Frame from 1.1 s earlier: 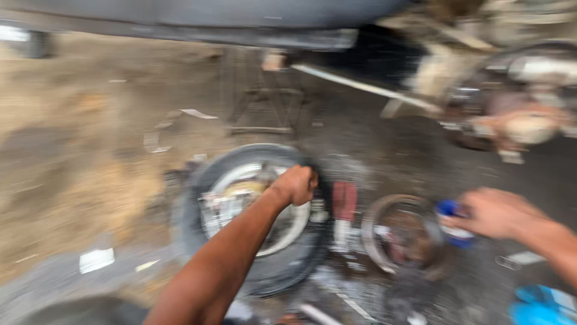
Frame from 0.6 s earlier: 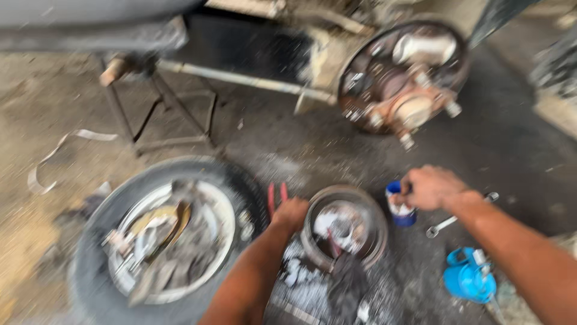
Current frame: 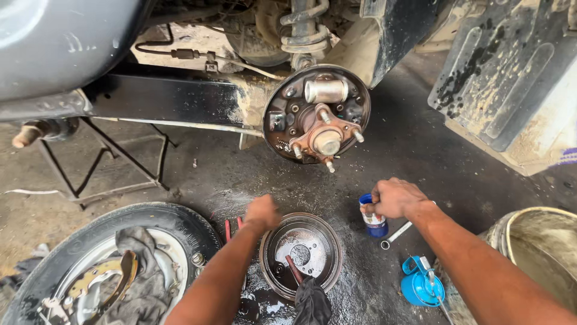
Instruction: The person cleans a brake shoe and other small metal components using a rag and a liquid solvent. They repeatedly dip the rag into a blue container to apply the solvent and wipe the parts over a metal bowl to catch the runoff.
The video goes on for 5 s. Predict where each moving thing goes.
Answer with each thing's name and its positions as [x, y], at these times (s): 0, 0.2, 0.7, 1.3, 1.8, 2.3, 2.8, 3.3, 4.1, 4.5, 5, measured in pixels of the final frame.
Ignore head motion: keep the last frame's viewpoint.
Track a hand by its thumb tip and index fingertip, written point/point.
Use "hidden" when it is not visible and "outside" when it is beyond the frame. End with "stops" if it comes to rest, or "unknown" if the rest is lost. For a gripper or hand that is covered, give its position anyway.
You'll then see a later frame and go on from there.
blue solvent container: [373, 217] [378, 216] [378, 220] [383, 232] [277, 237] [318, 239] [325, 232] [319, 237] [309, 249] [321, 251] [325, 252]
left hand: [275, 216]/[267, 208] [310, 205]/[303, 200] [311, 198]/[310, 196] [301, 221]/[299, 236] [283, 216]/[289, 226] [302, 232]/[307, 237] [310, 227]/[313, 234] [317, 230]/[314, 233] [198, 227]/[194, 217] [81, 282]/[85, 292] [172, 226]/[168, 226]
right hand: [361, 210]/[378, 202] [364, 211]/[380, 208] [358, 217]/[372, 213] [355, 232]/[367, 213] [292, 239]/[297, 222] [314, 237]/[313, 220] [312, 234]/[315, 217] [302, 238]/[311, 214] [296, 243]/[309, 221] [307, 244]/[323, 220] [328, 243]/[345, 232]

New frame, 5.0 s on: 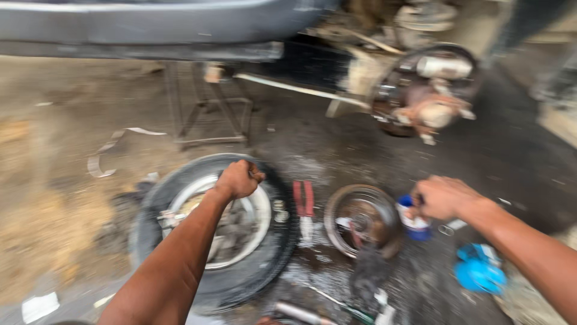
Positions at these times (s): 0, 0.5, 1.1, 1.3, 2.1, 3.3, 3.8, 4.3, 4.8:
blue solvent container: [415, 219] [442, 228] [435, 244] [434, 249] [434, 249] [434, 249] [434, 249] [434, 249] hidden
dark grey rag: [370, 274] [370, 274] [370, 274] [370, 274] [393, 208] [392, 194] [372, 183] [364, 200] [366, 205]
left hand: [260, 177]/[255, 177] [354, 229]/[354, 215] [352, 241]/[350, 232] [344, 230]/[340, 222] [373, 189]/[377, 192] [373, 177]/[380, 196] [363, 183]/[378, 195] [364, 175]/[378, 183] [368, 176]/[368, 192]
right hand: [407, 217]/[423, 211] [442, 238]/[445, 232] [443, 259]/[437, 237] [430, 258]/[424, 228] [401, 189]/[402, 181] [384, 186]/[387, 190] [366, 172]/[382, 164] [361, 192]/[364, 186] [415, 257]/[427, 257]

